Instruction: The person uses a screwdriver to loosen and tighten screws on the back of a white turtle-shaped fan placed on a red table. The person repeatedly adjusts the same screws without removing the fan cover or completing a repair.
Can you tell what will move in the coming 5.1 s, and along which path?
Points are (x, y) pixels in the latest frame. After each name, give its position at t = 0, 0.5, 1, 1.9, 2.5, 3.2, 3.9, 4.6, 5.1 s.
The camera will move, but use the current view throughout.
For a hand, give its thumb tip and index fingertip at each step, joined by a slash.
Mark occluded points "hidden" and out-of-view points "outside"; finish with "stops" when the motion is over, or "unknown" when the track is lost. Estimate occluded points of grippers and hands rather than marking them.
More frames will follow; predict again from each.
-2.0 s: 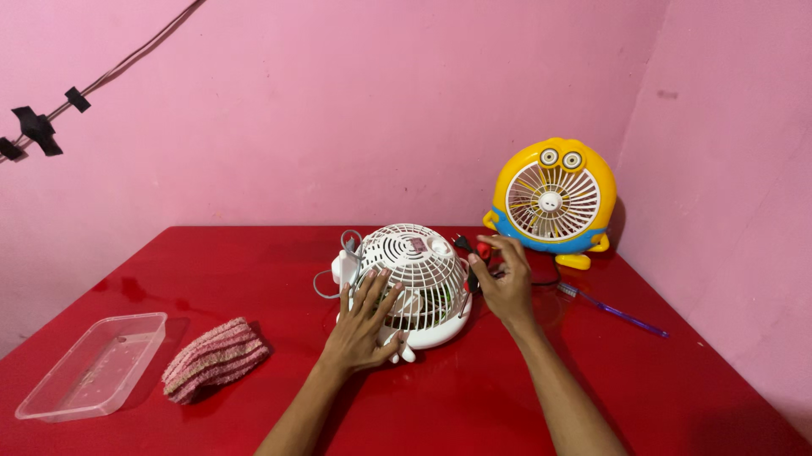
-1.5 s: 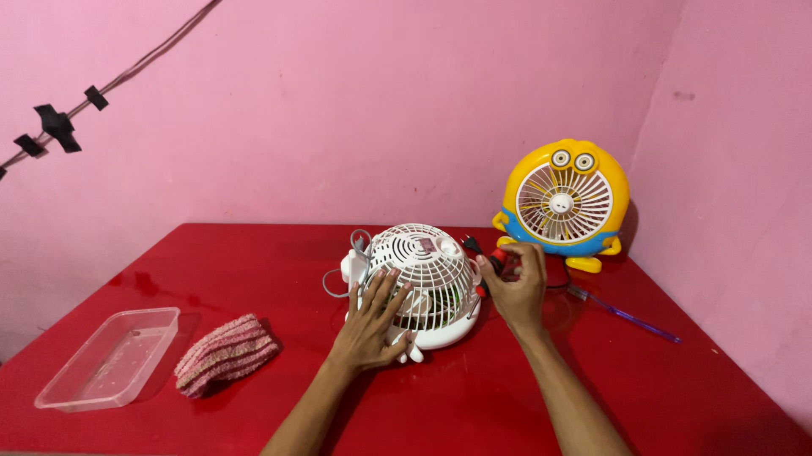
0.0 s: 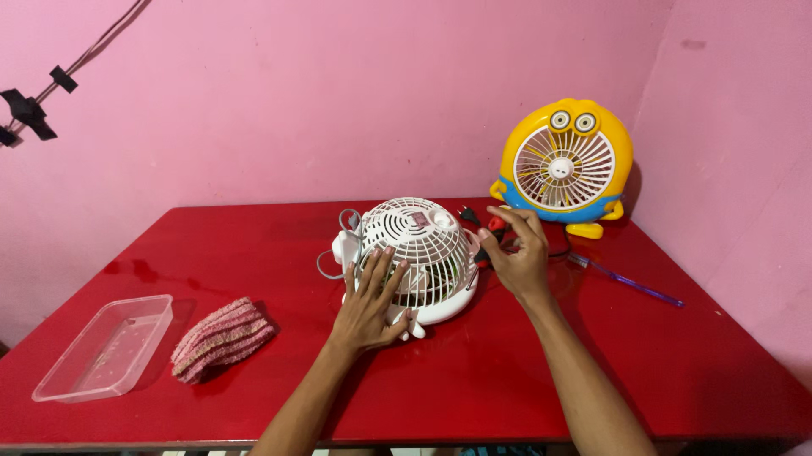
red and black screwdriver: (490, 241) (491, 240) (501, 228) (458, 256) (447, 256) (452, 263) (455, 262) stops
left hand: (409, 312)/(401, 260) (410, 316)/(407, 263) (417, 348)/(408, 269) (428, 330)/(423, 269) stops
right hand: (483, 232)/(491, 207) (492, 232)/(495, 206) (493, 224)/(513, 196) (447, 258)/(461, 226) (440, 259)/(444, 230) (459, 258)/(468, 225) (445, 251)/(461, 234) stops

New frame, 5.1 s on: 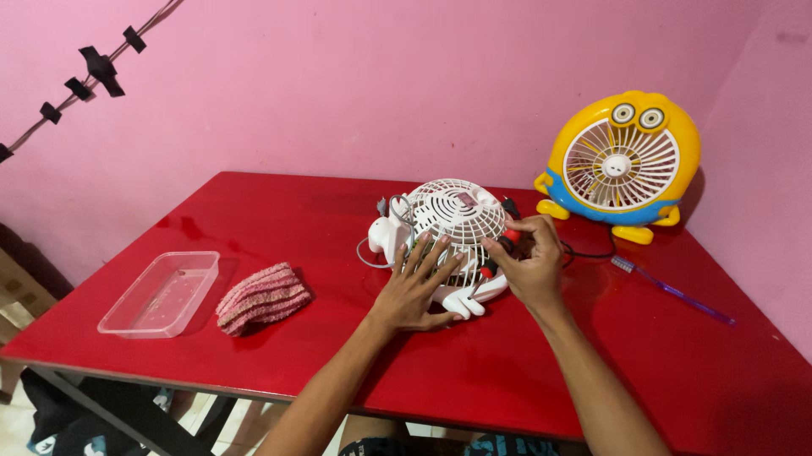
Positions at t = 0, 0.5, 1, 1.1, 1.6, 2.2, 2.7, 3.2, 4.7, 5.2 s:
left hand: (459, 321)/(460, 257) (457, 322)/(459, 258) (459, 316)/(459, 254) (460, 317)/(460, 256) (464, 319)/(461, 260) (465, 316)/(461, 257) (457, 311)/(457, 257) (447, 305)/(450, 257) stops
right hand: (486, 241)/(507, 225) (492, 241)/(502, 220) (489, 245)/(499, 222) (494, 243)/(500, 219) (501, 238)/(518, 228) (504, 233)/(511, 218) (496, 234)/(509, 212) (489, 240)/(517, 226) (503, 236)/(516, 202) (504, 235)/(519, 218)

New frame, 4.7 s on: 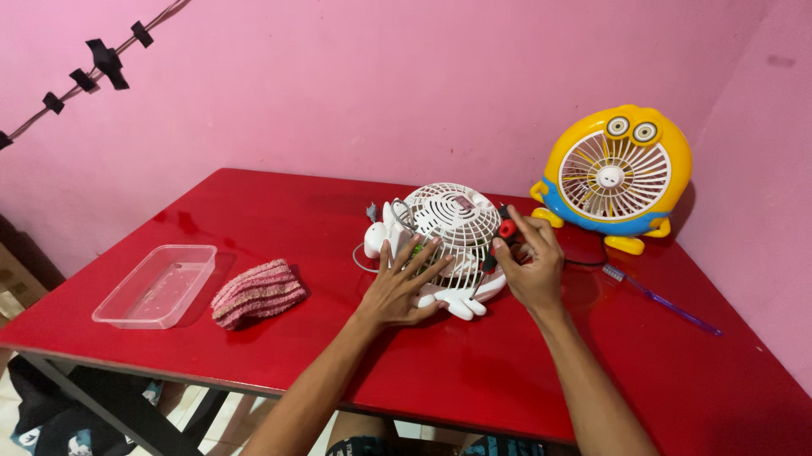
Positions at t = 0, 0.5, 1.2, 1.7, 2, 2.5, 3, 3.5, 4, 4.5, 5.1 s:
red and black screwdriver: (496, 247) (498, 250) (499, 252) (495, 244) (501, 249) (499, 249) (503, 246) (501, 250) (496, 246) (511, 243) (539, 229)
left hand: (442, 305)/(448, 258) (442, 306)/(448, 258) (442, 306)/(446, 257) (446, 303)/(448, 252) (446, 304)/(448, 252) (445, 303)/(447, 253) (441, 300)/(445, 253) (405, 269)/(394, 223) (405, 318)/(391, 227) (420, 322)/(398, 232) (445, 324)/(431, 245)
right hand: (495, 242)/(510, 208) (496, 240)/(512, 223) (491, 239)/(509, 220) (497, 239)/(508, 217) (499, 238)/(516, 225) (500, 237)/(512, 223) (504, 238)/(509, 217) (498, 239)/(510, 214) (502, 243)/(512, 214) (502, 236)/(528, 215) (551, 225)/(566, 198)

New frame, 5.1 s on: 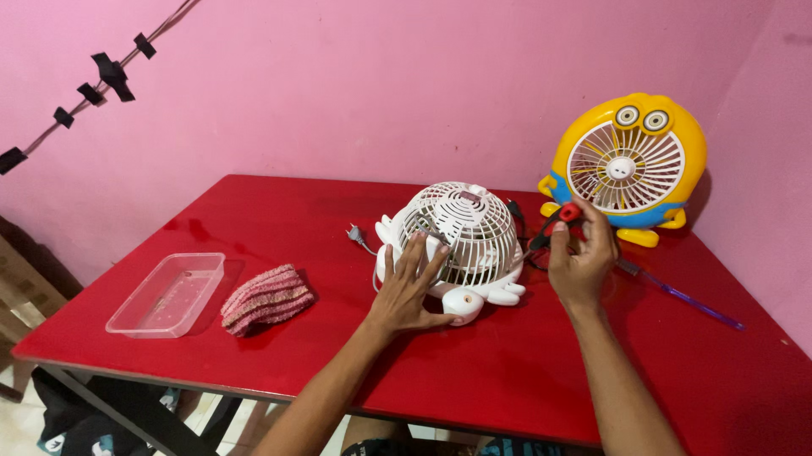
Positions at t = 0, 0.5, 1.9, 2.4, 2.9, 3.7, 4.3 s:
red and black screwdriver: (551, 228) (509, 248) (492, 256) (491, 256) (491, 258) (491, 250) (487, 256)
left hand: (458, 326)/(441, 247) (459, 326)/(449, 251) (457, 320)/(456, 258) stops
right hand: (563, 223)/(578, 196) (520, 237)/(533, 211) (483, 249)/(508, 226) (487, 249)/(509, 226) (481, 245)/(502, 226) (497, 248)/(497, 211) (495, 250)/(494, 219)

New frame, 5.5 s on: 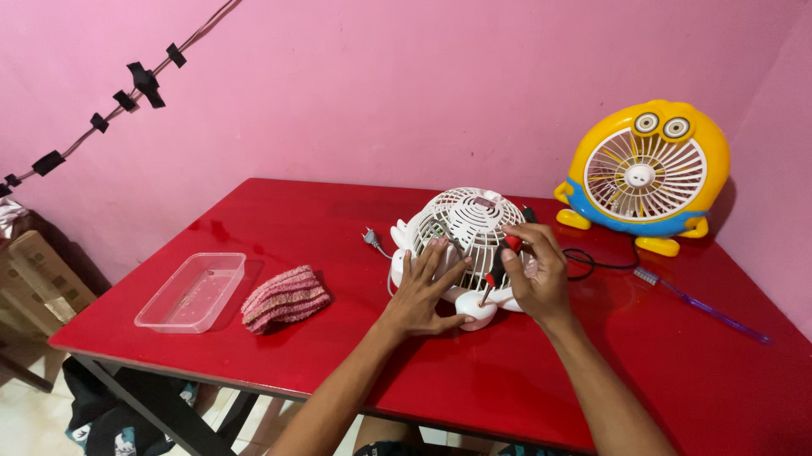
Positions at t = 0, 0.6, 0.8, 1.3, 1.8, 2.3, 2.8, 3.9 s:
right hand: (502, 250)/(508, 230) (501, 253)/(525, 234) (499, 249)/(517, 228) (497, 251)/(518, 224) (496, 251)/(518, 228) (501, 251)/(512, 219) (500, 249)/(514, 223) (500, 250)/(517, 224)

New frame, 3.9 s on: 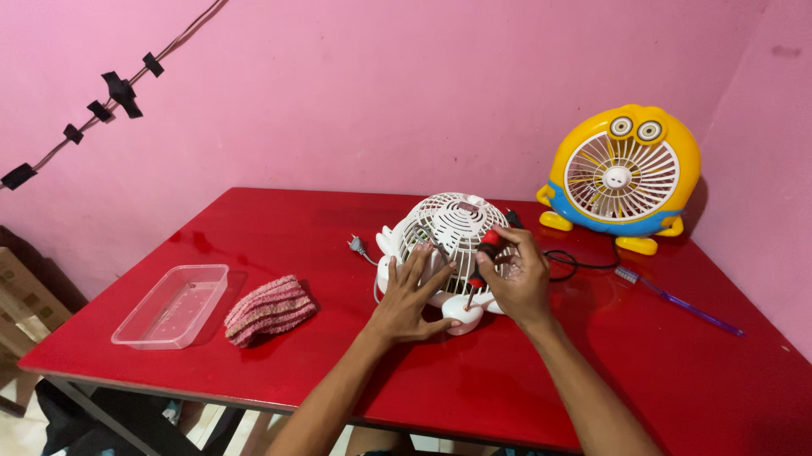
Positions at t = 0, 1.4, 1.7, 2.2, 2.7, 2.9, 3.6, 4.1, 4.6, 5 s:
red and black screwdriver: (483, 258) (485, 260) (483, 261) (484, 262) (483, 263) (486, 263) (486, 263) (504, 254) (545, 234) (543, 232)
left hand: (453, 327)/(452, 265) (452, 327)/(451, 265) (452, 327)/(452, 265) (452, 329)/(451, 266) (450, 328)/(449, 265) (450, 322)/(447, 264) (399, 275)/(381, 252) (412, 294)/(392, 259) (436, 320)/(418, 297) (443, 324)/(437, 281)
right hand: (480, 256)/(496, 230) (472, 259)/(498, 231) (482, 258)/(490, 227) (484, 260)/(491, 230) (486, 256)/(492, 230) (473, 260)/(498, 231) (480, 255)/(500, 232) (493, 249)/(513, 221) (539, 231)/(558, 202) (533, 228)/(555, 201)

